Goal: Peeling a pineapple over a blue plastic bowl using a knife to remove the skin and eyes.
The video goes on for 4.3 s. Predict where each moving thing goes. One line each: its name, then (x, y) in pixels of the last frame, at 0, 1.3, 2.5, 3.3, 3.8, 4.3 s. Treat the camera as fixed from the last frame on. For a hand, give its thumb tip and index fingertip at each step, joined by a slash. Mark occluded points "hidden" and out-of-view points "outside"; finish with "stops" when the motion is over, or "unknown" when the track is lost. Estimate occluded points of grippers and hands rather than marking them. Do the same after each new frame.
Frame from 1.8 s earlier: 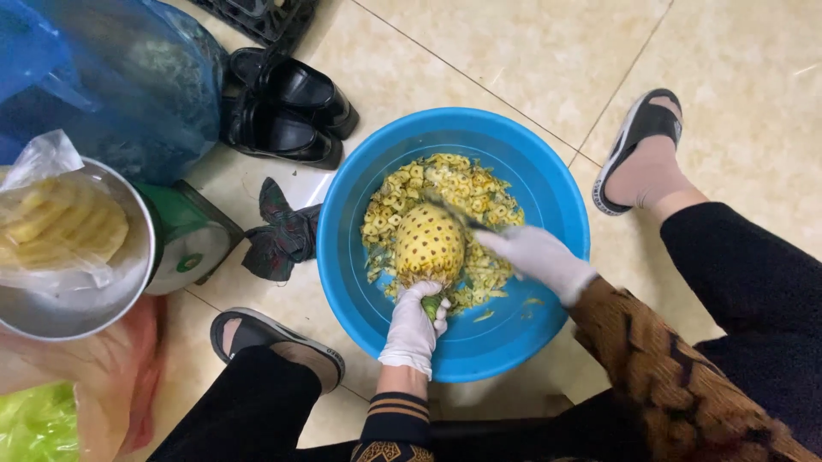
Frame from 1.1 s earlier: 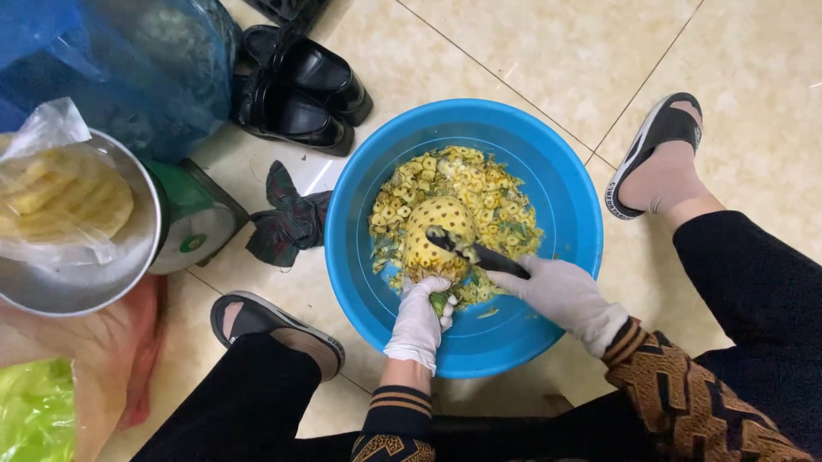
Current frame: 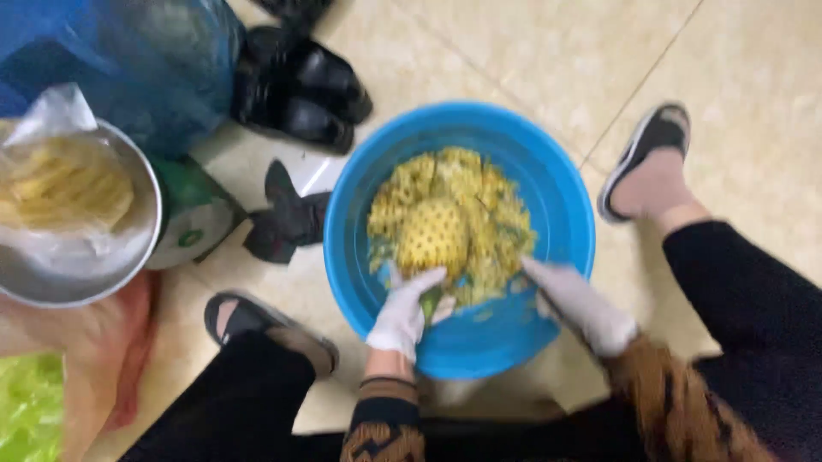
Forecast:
yellow pineapple with brown eyes: (433, 240) (413, 420) (419, 359) (421, 333) (439, 335) (444, 334)
dark-bladed knife with red handle: (537, 280) outside (538, 394) (541, 355) (541, 315) (534, 295)
left hand: (444, 272)/(418, 263) outside/(421, 457) (448, 450)/(406, 379) (430, 427)/(416, 371) (442, 441)/(404, 354) (443, 441)/(396, 345)
right hand: (521, 259)/(530, 299) outside/(547, 457) (509, 443)/(534, 384) (538, 390)/(539, 368) (549, 331)/(531, 356) (527, 318)/(530, 332)

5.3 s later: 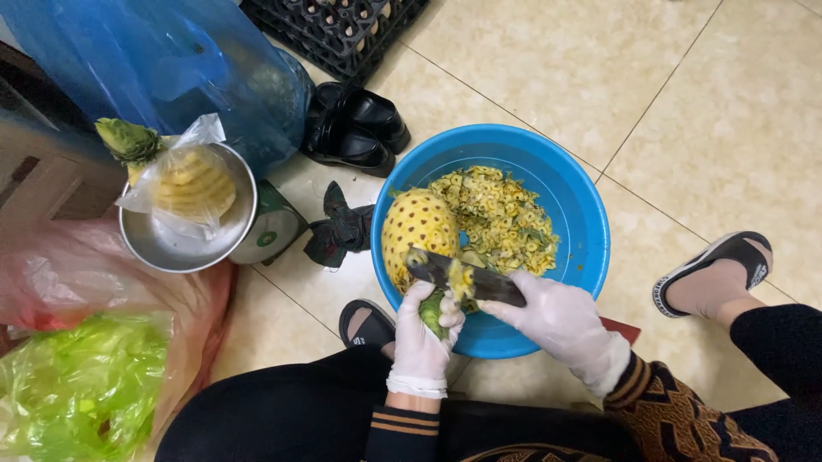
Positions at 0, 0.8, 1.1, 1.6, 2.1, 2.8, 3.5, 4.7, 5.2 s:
yellow pineapple with brown eyes: (420, 240) (434, 244) (443, 245) (442, 250) (450, 246) (468, 251) (448, 251) (440, 245) (430, 248)
dark-bladed knife with red handle: (498, 289) (492, 243) (517, 251) (510, 253) (534, 251) (528, 203) (533, 266) (527, 305) (498, 279)
left hand: (431, 279)/(429, 283) (438, 291)/(440, 288) (444, 296)/(449, 293) (446, 302)/(451, 297) (452, 308)/(460, 295) (463, 320)/(457, 292) (448, 309)/(458, 306) (438, 297)/(449, 296) (431, 291)/(449, 297)
right hand: (477, 305)/(502, 283) (480, 232)/(495, 246) (512, 262)/(531, 291) (507, 283)/(501, 259) (533, 267)/(536, 275) (522, 187)/(511, 227) (545, 297)/(518, 274) (516, 326)/(525, 314) (493, 303)/(502, 281)

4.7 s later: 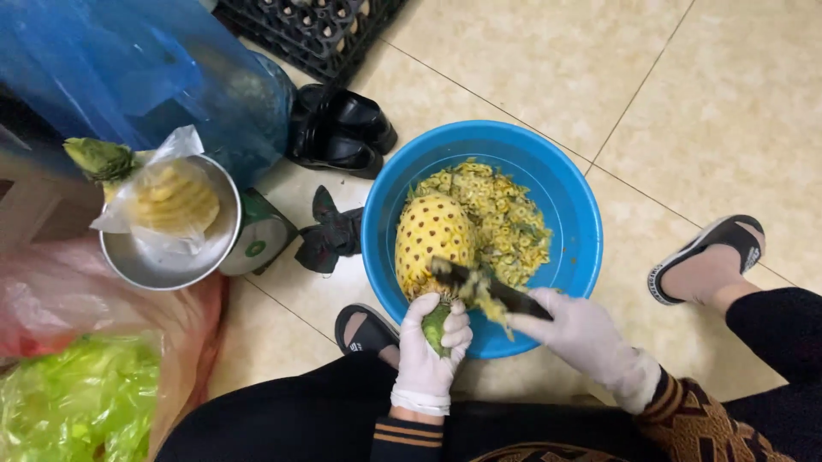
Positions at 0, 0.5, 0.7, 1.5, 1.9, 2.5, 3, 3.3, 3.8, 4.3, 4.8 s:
dark-bladed knife with red handle: (524, 303) (494, 278) (508, 290) (517, 278) (538, 252) (512, 311) (514, 273) (513, 287) (529, 275) (492, 252) (520, 270)
right hand: (514, 325)/(523, 311) (490, 303)/(498, 280) (514, 316)/(493, 297) (508, 298)/(521, 291) (527, 215)/(505, 259) (501, 330)/(528, 323) (497, 253)/(496, 291) (515, 311)/(508, 288) (513, 255)/(506, 292) (481, 266)/(506, 281) (520, 293)/(517, 272)

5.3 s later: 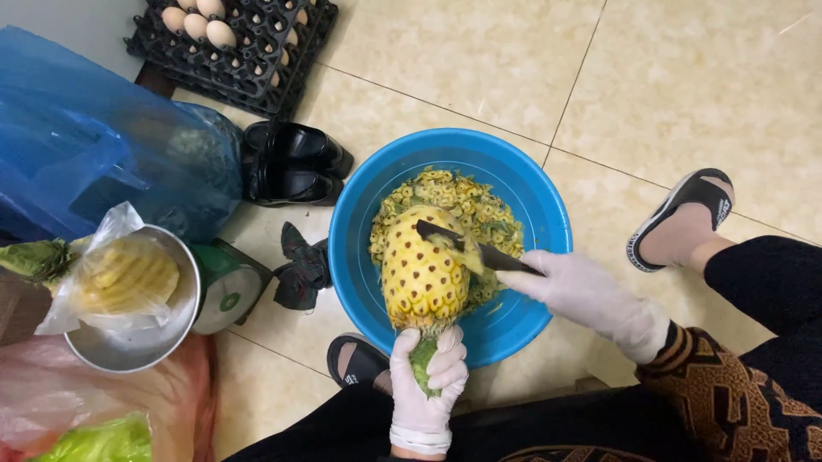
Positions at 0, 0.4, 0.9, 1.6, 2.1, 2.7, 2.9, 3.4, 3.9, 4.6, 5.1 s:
yellow pineapple with brown eyes: (425, 269) (431, 271) (425, 272) (424, 275) (421, 272) (397, 270) (395, 272) (389, 275) (405, 274) (392, 279) (391, 282)
dark-bladed knife with red handle: (506, 263) (478, 219) (506, 262) (493, 236) (469, 219) (508, 322) (497, 318) (455, 288) (429, 246) (493, 320) (479, 315)
left hand: (415, 331)/(436, 341) (416, 339)/(442, 343) (417, 338)/(441, 344) (415, 345)/(439, 349) (407, 342)/(434, 346) (391, 325)/(396, 353) (391, 325)/(405, 332) (388, 320)/(406, 323) (404, 324)/(425, 327) (385, 324)/(400, 335) (386, 325)/(403, 333)
right hand: (508, 282)/(515, 286) (483, 211)/(485, 256) (508, 291)/(514, 273) (493, 231)/(486, 275) (472, 222)/(479, 259) (507, 351)/(514, 316) (492, 345)/(512, 313) (464, 317)/(456, 294) (427, 259)/(437, 267) (490, 343)/(504, 330) (475, 339)/(492, 328)

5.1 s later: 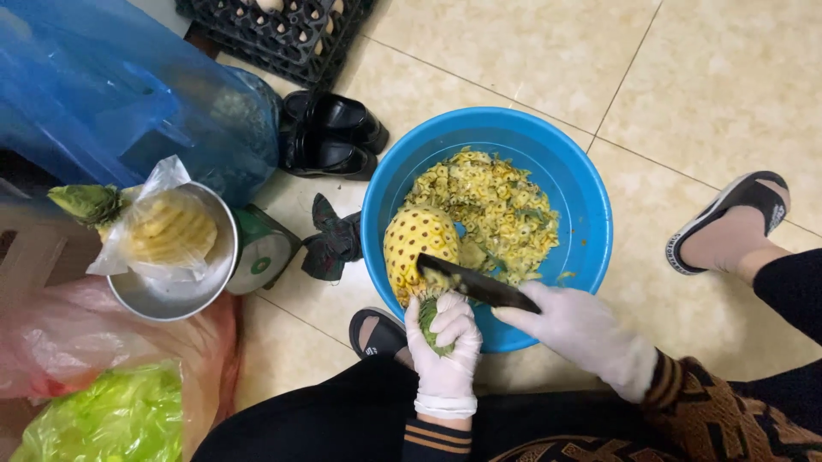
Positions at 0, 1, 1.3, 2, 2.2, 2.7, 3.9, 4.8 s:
dark-bladed knife with red handle: (509, 296) (489, 256) (512, 273) (538, 311) (524, 299) (512, 275) (505, 258) (525, 282)
right hand: (503, 320)/(520, 311) (490, 282)/(509, 277) (507, 297)/(526, 293) (530, 334)/(543, 310) (516, 323)/(537, 305) (505, 301)/(522, 293) (499, 277)/(516, 283) (521, 305)/(527, 287)

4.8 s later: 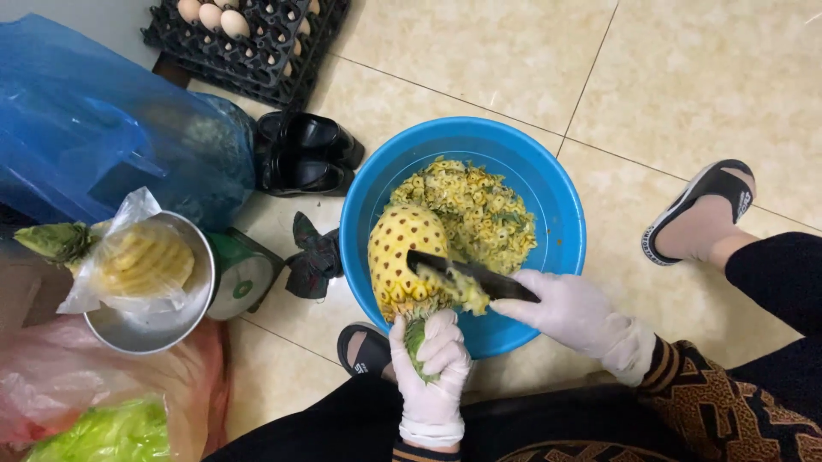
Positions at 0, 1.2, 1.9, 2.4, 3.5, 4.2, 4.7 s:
yellow pineapple with brown eyes: (410, 263) (438, 261) (457, 265) (470, 273) (392, 261) (398, 260) (405, 259)
dark-bladed knife with red handle: (506, 287) (477, 211) (448, 175) (524, 228) (464, 273) (463, 266) (456, 245)
left hand: (401, 318)/(417, 332) (422, 325)/(445, 339) (432, 339)/(460, 359) (474, 370)/(476, 307) (422, 291)/(396, 289) (429, 295)/(401, 291) (432, 299)/(395, 293)
right hand: (503, 311)/(508, 292) (473, 218)/(487, 243) (503, 210)/(469, 251) (532, 196)/(500, 247) (450, 300)/(490, 283) (452, 286)/(484, 280) (443, 258)/(478, 264)

